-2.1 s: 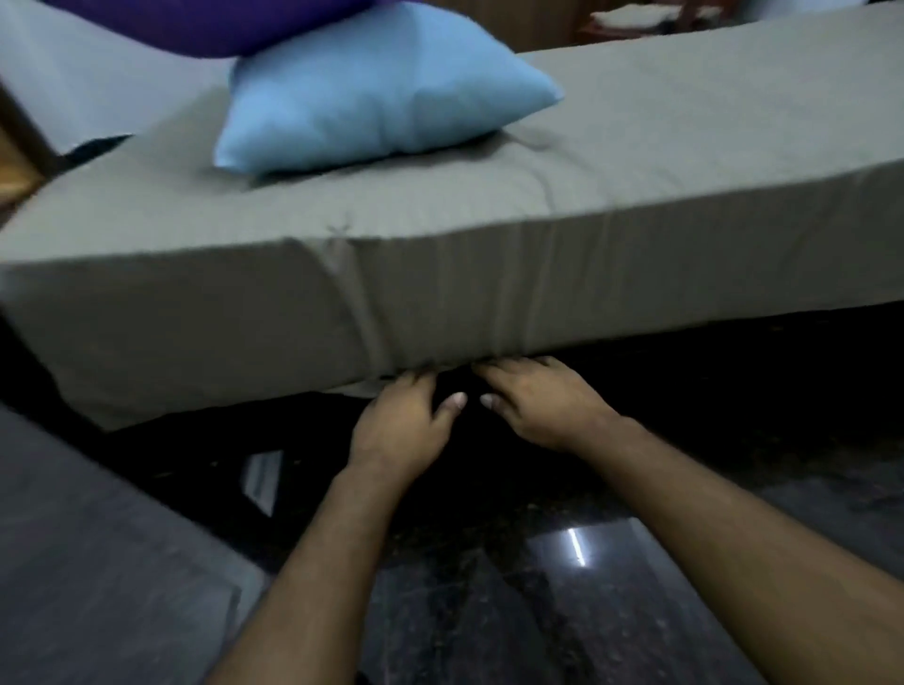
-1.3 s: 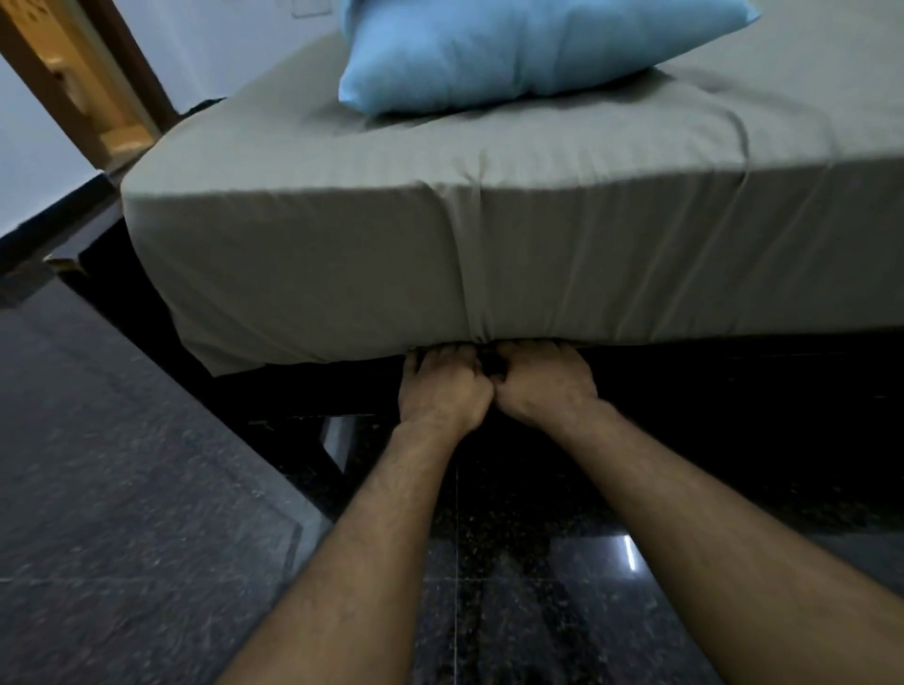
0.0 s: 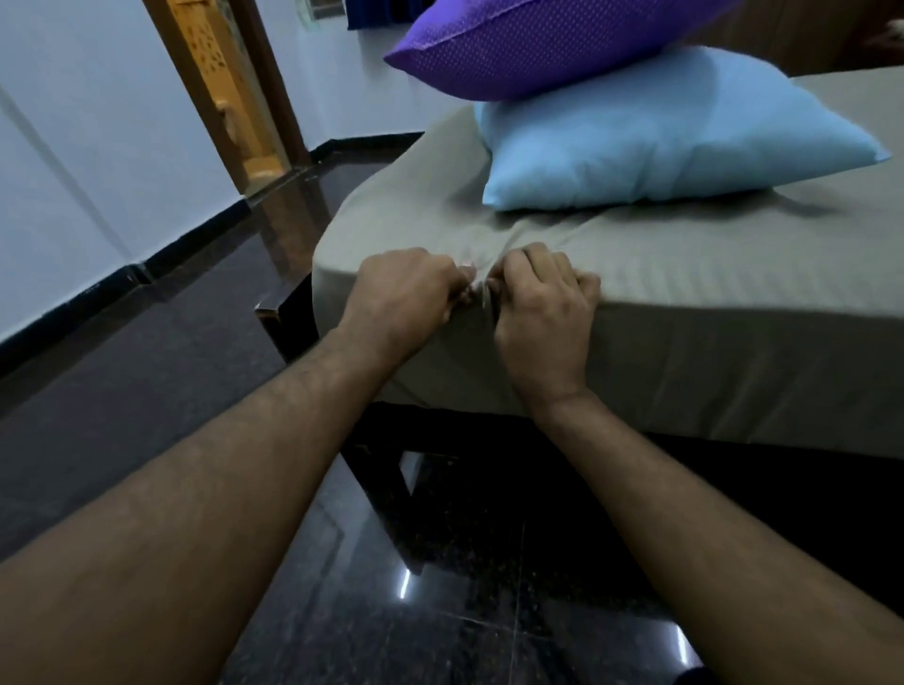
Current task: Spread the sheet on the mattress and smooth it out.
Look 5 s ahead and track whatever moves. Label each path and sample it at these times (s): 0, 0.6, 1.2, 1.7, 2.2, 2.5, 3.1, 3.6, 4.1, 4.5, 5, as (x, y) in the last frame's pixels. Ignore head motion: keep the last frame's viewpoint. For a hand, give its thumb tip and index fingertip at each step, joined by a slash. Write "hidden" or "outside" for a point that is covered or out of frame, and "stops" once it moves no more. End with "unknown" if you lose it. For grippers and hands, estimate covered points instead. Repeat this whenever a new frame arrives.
grey-green striped bed sheet: (621, 275) (575, 278) (557, 284) (550, 281) (565, 280) (574, 279) (571, 276) (572, 275) (565, 277) (534, 280) (505, 284)
left hand: (473, 269)/(474, 265) (427, 332)/(437, 268) (450, 354)/(425, 371) (398, 365)/(375, 378) (458, 445)/(436, 443) (460, 452)/(469, 411) (480, 416)/(486, 416) (456, 418)/(443, 425) (423, 432)/(421, 434) (412, 398)/(397, 402) (397, 331)/(381, 353)
right hand: (501, 278)/(503, 283) (490, 378)/(474, 356) (485, 387)/(512, 393) (447, 413)/(456, 418) (509, 473)/(498, 427) (512, 453)/(485, 407) (592, 452)/(572, 436) (575, 442)/(556, 435) (509, 450)/(473, 410) (466, 414)/(460, 411) (412, 362)/(423, 366)

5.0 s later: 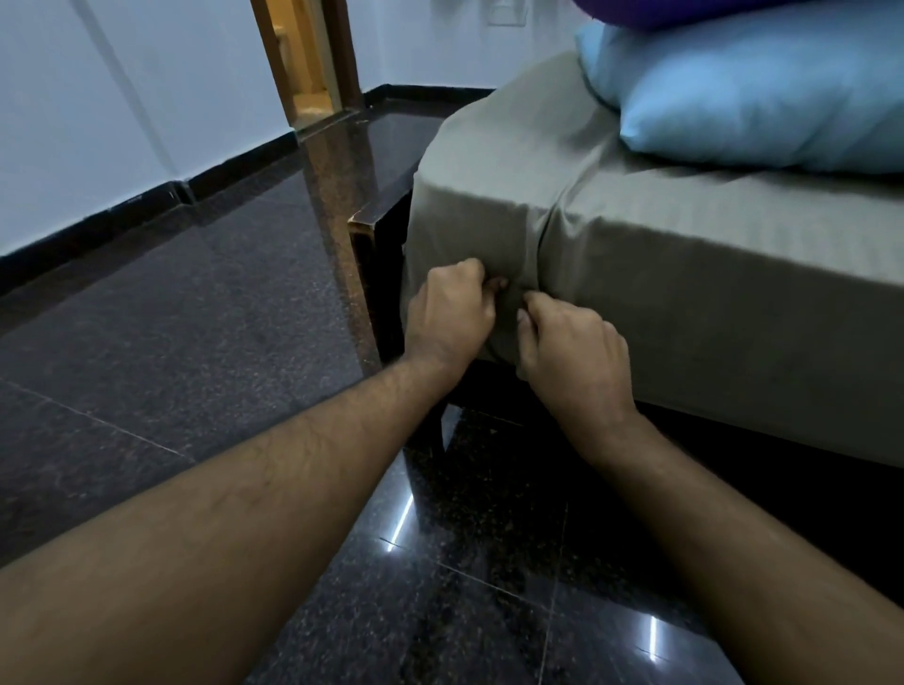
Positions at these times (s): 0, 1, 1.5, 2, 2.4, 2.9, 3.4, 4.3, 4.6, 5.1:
grey-green striped bed sheet: (650, 233) (670, 225) (676, 218) (630, 215) (622, 226) (629, 227) (610, 225) (640, 223) (638, 227) (609, 220)
left hand: (501, 272)/(479, 295) (463, 169)/(463, 165) (415, 183)/(416, 188) (429, 208)/(423, 211) (450, 339)/(428, 344) (449, 353)/(433, 358) (398, 351)/(387, 356) (453, 350)/(446, 353) (440, 328)/(430, 332) (426, 281)/(441, 267)
right hand: (521, 308)/(528, 315) (498, 197)/(510, 194) (471, 189)/(467, 190) (518, 346)/(492, 297) (522, 406)/(501, 376) (511, 421)/(498, 380) (493, 393)/(476, 356) (527, 400)/(521, 378) (515, 362)/(516, 372) (485, 380)/(447, 323)

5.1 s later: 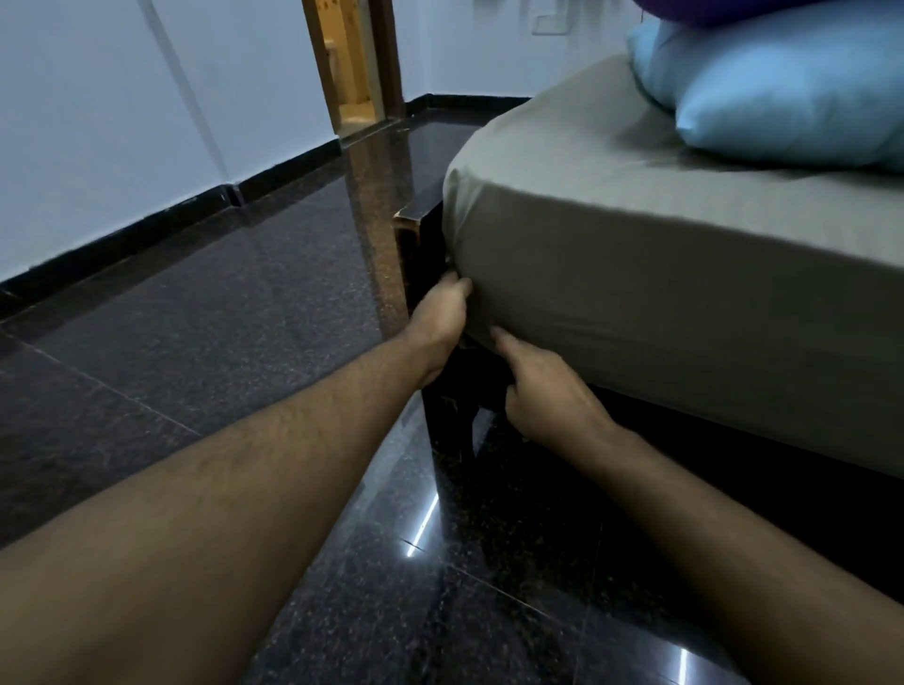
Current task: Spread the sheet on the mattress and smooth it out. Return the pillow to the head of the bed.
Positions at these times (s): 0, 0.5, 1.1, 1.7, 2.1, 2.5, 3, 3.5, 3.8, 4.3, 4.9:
grey-green striped bed sheet: (671, 219) (701, 230) (801, 276) (702, 201) (694, 210) stops
purple polka-dot pillow: (713, 8) (713, 8) (713, 8) (713, 8) (713, 8) (713, 8) (713, 8) (713, 8) outside outside outside
light blue pillow: (784, 92) (784, 92) (784, 92) (784, 92) (784, 92) (784, 92) (784, 92) (784, 92) (784, 92) (865, 171) outside
left hand: (469, 281)/(484, 267) (518, 325)/(517, 319) (665, 208)/(664, 162) (630, 152)/(619, 140) (607, 178)/(615, 146) (610, 180)/(616, 153) (614, 184)/(615, 168) (658, 81)/(638, 110) outside (739, 13)/(716, 73) outside
right hand: (527, 384)/(489, 324) (548, 357)/(536, 337) (679, 190)/(665, 165) (827, 211)/(851, 207) (812, 215)/(865, 219) (795, 235)/(847, 226) (778, 228)/(820, 218) (795, 135)/(781, 176) outside outside outside

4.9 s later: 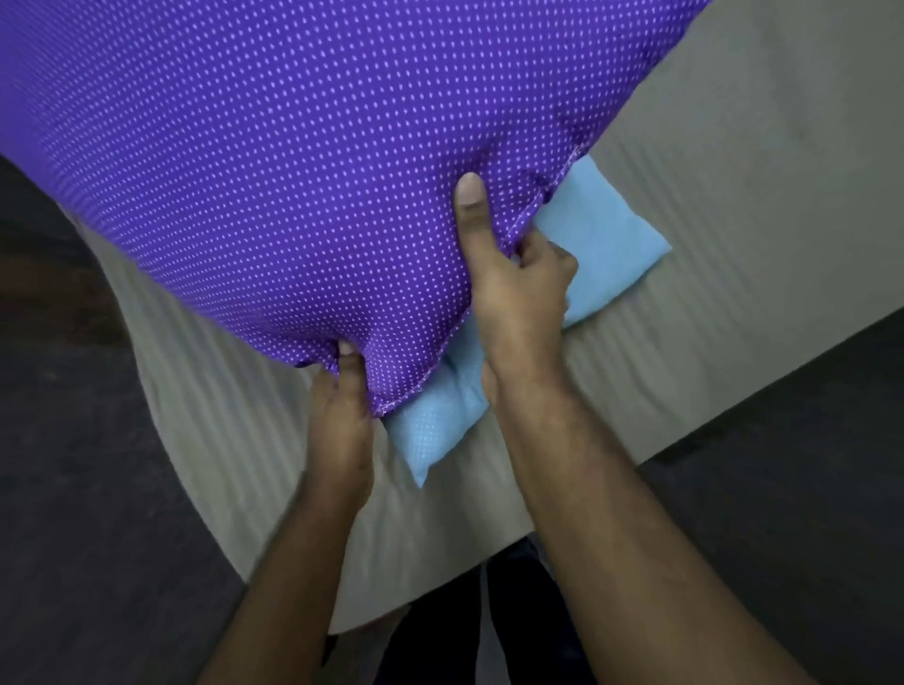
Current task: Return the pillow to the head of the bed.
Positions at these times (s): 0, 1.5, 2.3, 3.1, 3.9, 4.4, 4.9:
purple polka-dot pillow: (325, 148) outside hidden hidden hidden outside outside
light blue pillow: (579, 254) (616, 453) hidden hidden hidden outside outside

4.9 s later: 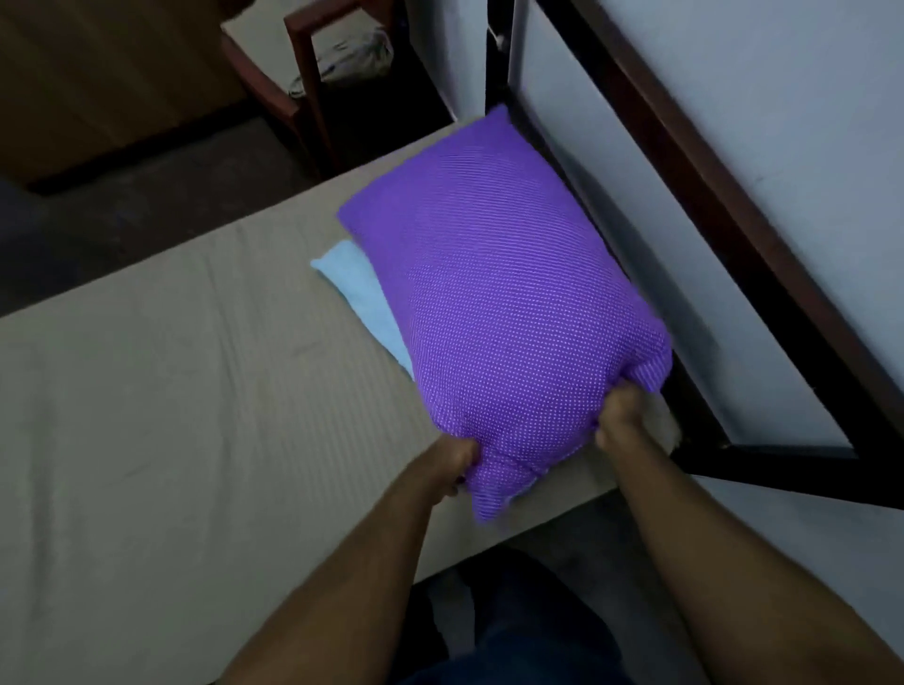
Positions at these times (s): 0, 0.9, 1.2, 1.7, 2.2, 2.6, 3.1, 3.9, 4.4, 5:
purple polka-dot pillow: (508, 304) (450, 303) (499, 297) (479, 290) (469, 291) stops
light blue pillow: (364, 294) (523, 480) (360, 256) (534, 478) (522, 471) stops
left hand: (487, 451)/(486, 455) (417, 361)/(444, 368) (466, 343)/(479, 340) (440, 353)/(448, 360) (446, 343)/(415, 315) (423, 397)/(415, 350) outside outside outside outside
right hand: (611, 388)/(602, 368) (573, 391)/(559, 389) (598, 427)/(594, 419) (613, 390)/(604, 395) (535, 366)/(573, 344) (492, 407)/(547, 369) outside/(322, 617) outside outside outside

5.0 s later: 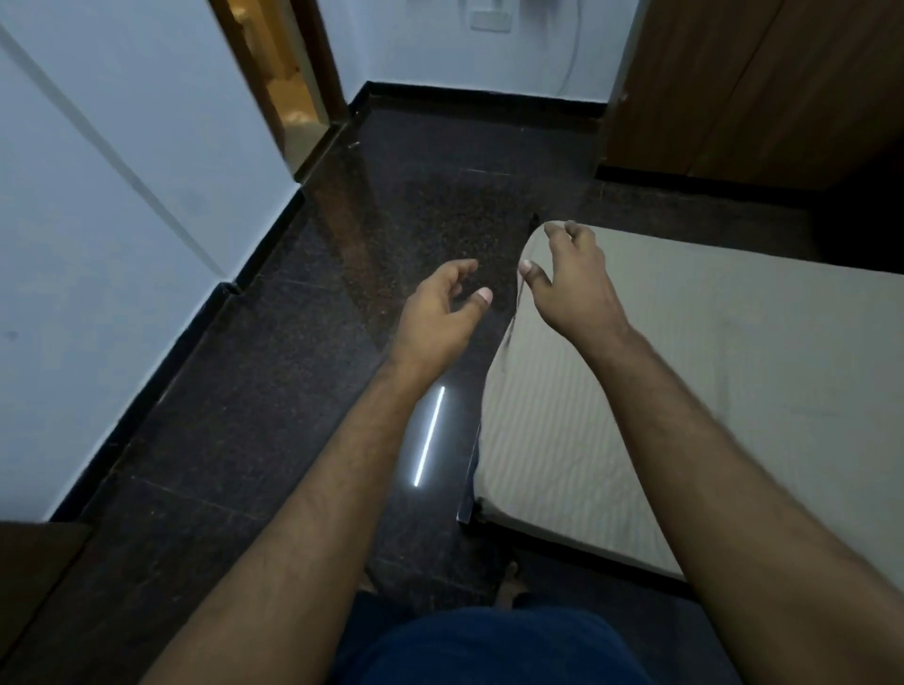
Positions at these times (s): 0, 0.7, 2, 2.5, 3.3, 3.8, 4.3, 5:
grey-green striped bed sheet: (720, 381) (720, 381) (720, 381) (720, 381) (568, 353) (573, 359) (575, 367) (568, 379)
left hand: (487, 289)/(473, 260) (496, 231)/(513, 216) (538, 223)/(566, 224) (539, 300)/(560, 301) (494, 359)/(495, 361) (487, 365)/(497, 370) (507, 383)/(500, 378) (500, 378)/(490, 368)
right hand: (525, 259)/(551, 220) (553, 247)/(600, 240) (547, 255)/(583, 278) (540, 329)/(564, 349) (485, 395)/(484, 392) (473, 396)/(491, 402) (482, 392)/(492, 393) (480, 443)/(481, 447)

